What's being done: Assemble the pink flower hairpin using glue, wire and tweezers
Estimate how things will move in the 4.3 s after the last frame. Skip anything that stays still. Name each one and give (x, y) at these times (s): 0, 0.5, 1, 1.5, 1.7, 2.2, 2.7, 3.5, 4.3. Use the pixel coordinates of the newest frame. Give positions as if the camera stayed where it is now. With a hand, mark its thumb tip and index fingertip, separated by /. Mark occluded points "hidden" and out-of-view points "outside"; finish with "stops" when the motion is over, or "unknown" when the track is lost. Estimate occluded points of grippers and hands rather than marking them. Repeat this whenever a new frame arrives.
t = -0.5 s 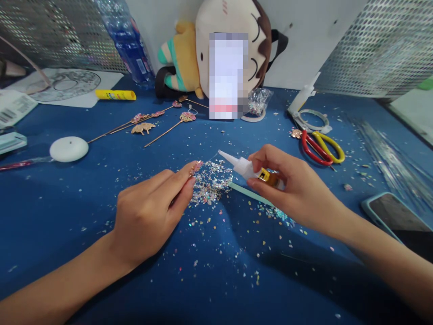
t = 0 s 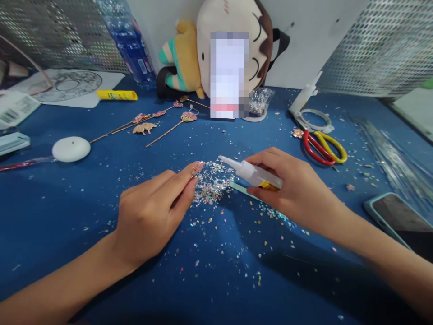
pink flower hairpin: (197, 169) (196, 169) (197, 168) (199, 170) (199, 170) (201, 172) (205, 179) (216, 194) (237, 248)
small white glue bottle: (254, 175) (254, 176) (252, 179) (250, 183) (249, 181) (251, 183) (250, 183) (264, 173) (249, 160)
left hand: (191, 172)/(206, 168) (190, 173)/(204, 167) (192, 173)/(205, 168) (193, 175)/(202, 170) (194, 173)/(203, 169) (194, 177)/(204, 173) (205, 186)/(215, 188) (218, 208)/(223, 215) (239, 267)/(223, 286)
right hand: (248, 187)/(243, 173) (245, 185)/(243, 171) (245, 185)/(242, 174) (239, 194)/(248, 176) (235, 187)/(238, 174) (236, 192)/(241, 182) (244, 185)/(237, 180) (256, 180)/(250, 156) (254, 175)/(259, 138)

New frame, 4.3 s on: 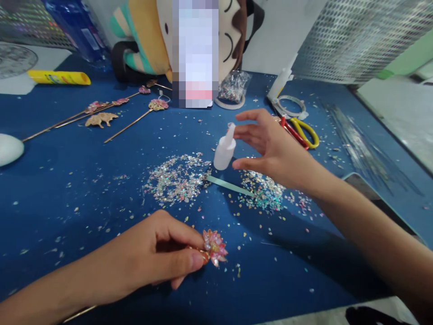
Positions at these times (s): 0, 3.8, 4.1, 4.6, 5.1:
short thin wire: hidden hidden hidden (297, 220) (259, 249)
right hand: (231, 166)/(234, 125) (324, 207)/(318, 212) (304, 200)/(300, 206) (293, 201)/(289, 205) (250, 224)/(247, 243)

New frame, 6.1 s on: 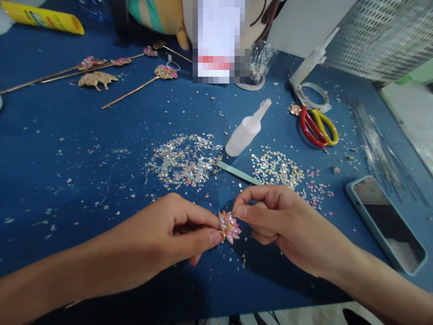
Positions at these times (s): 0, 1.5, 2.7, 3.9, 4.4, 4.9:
short thin wire: hidden hidden (221, 219) (244, 218) hidden hidden
left hand: (223, 234)/(201, 264) (221, 233)/(201, 263) (221, 232)/(197, 259) (226, 232)/(209, 261) (229, 229)/(200, 260) (227, 228)/(196, 259)
right hand: (221, 223)/(238, 220) (218, 210)/(231, 216) (220, 217)/(221, 232) (263, 216)/(253, 233) (246, 216)/(244, 245) (248, 215)/(245, 243)

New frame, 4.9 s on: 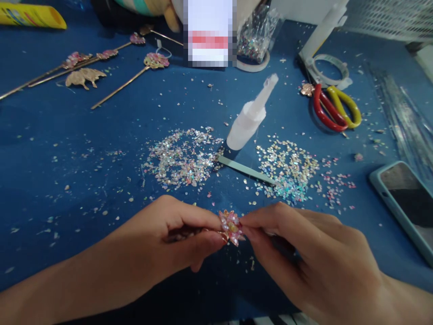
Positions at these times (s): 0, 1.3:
right hand: (254, 219)/(252, 250) (252, 225)/(251, 260)

